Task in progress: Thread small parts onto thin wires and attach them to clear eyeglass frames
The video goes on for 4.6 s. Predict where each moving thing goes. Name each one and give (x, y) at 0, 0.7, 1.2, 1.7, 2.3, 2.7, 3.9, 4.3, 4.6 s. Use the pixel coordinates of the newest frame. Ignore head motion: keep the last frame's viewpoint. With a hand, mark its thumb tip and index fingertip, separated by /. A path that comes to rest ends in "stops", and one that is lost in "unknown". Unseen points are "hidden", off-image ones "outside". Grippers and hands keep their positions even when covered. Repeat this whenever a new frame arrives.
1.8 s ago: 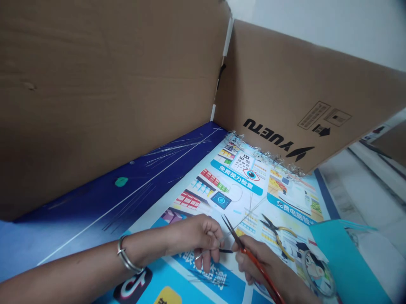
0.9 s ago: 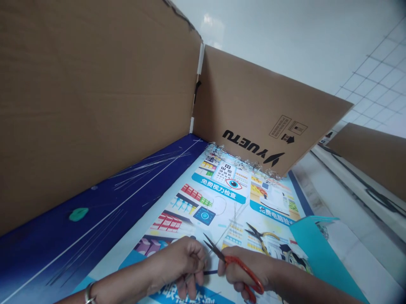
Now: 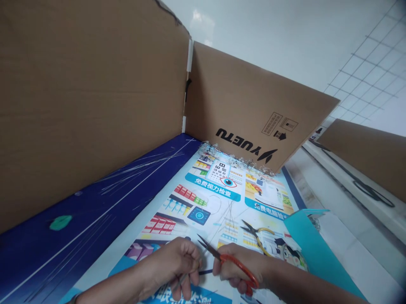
red-handled scissors: (227, 262) (227, 263) (247, 270) (283, 225) (273, 227) stops
bundle of thin silver wires: (190, 271) (191, 272) (195, 272) (203, 264) (200, 262) (197, 264) (198, 231) (194, 225) (194, 234)
left hand: (206, 264)/(200, 272) (204, 266)/(202, 272) (204, 269)/(204, 272) (208, 261)/(207, 268) (206, 259)/(206, 264) (205, 259)/(205, 264) (199, 235)/(200, 239) (193, 221)/(194, 225) (194, 224)/(192, 232)
right hand: (222, 281)/(216, 276) (227, 276)/(215, 273) (234, 288)/(226, 289) (279, 228)/(278, 224) (253, 215)/(251, 216) (243, 211)/(243, 213) (222, 208)/(224, 211) (224, 214)/(226, 216) (218, 222)/(221, 226)

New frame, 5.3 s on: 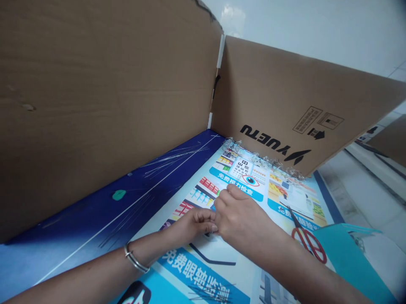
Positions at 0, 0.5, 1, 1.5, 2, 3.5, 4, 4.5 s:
left hand: (220, 226)/(217, 233) (217, 225)/(218, 227) (219, 223)/(218, 229) (220, 224)/(221, 230) (214, 207)/(216, 207) (217, 222)/(218, 220) (215, 221)/(213, 224) (222, 222)/(217, 229)
right hand: (214, 220)/(221, 222) (225, 212)/(221, 212) (223, 227)/(215, 205) (216, 222)/(215, 219) (218, 215)/(215, 218) (218, 216)/(218, 221) (220, 214)/(218, 219) (224, 213)/(221, 212)

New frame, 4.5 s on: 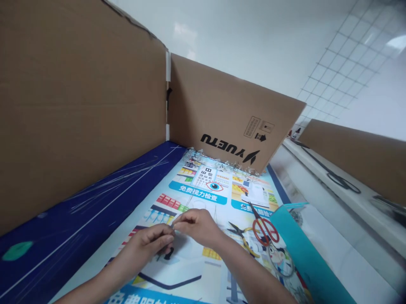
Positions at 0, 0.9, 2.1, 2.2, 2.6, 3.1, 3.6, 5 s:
red-handled scissors: (262, 225) (260, 218) (200, 261) (199, 261) (200, 264) (200, 262) (205, 266) (202, 260)
bundle of thin silver wires: (173, 227) (171, 245) (172, 259) (172, 259) (167, 269) (168, 270) (170, 269) (175, 262)
left hand: (176, 235)/(172, 246) (176, 241)/(176, 245) (174, 261)/(183, 255) (175, 261)/(182, 255) (178, 260)/(184, 258) (179, 258)/(185, 258) (180, 262)/(183, 261) (182, 261)/(182, 264)
right hand: (177, 225)/(175, 226) (256, 224)/(255, 209) (188, 269)/(187, 268) (186, 267)/(186, 270) (187, 270)/(188, 274) (184, 266)/(189, 275) (191, 280)/(189, 279) (194, 279)/(197, 283)

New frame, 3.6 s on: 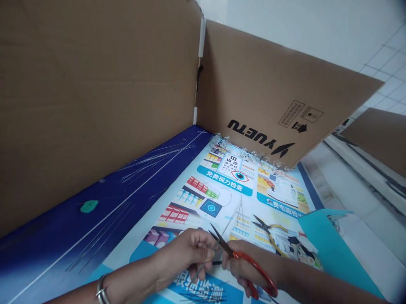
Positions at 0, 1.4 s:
right hand: (228, 271)/(224, 268) (233, 273)/(235, 276)

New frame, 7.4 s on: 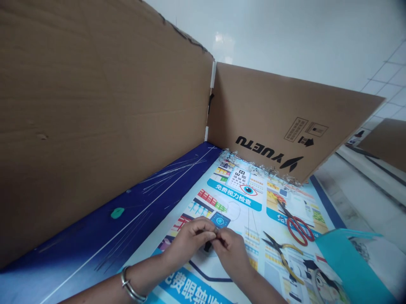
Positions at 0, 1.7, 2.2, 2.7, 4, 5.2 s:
right hand: (216, 237)/(215, 246) (200, 223)/(193, 223) (132, 220)/(138, 221) (188, 198)/(183, 196) (256, 226)/(253, 217) (222, 236)/(219, 238)

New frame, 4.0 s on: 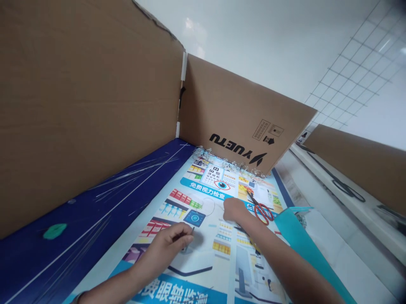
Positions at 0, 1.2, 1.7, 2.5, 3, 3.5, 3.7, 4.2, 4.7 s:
right hand: (229, 216)/(226, 209) (198, 230)/(195, 232) (78, 262)/(77, 263) (198, 234)/(197, 236) (196, 240)/(194, 243) (194, 240)/(192, 247) (194, 240)/(193, 248) (196, 241)/(193, 250) (197, 243)/(194, 250)

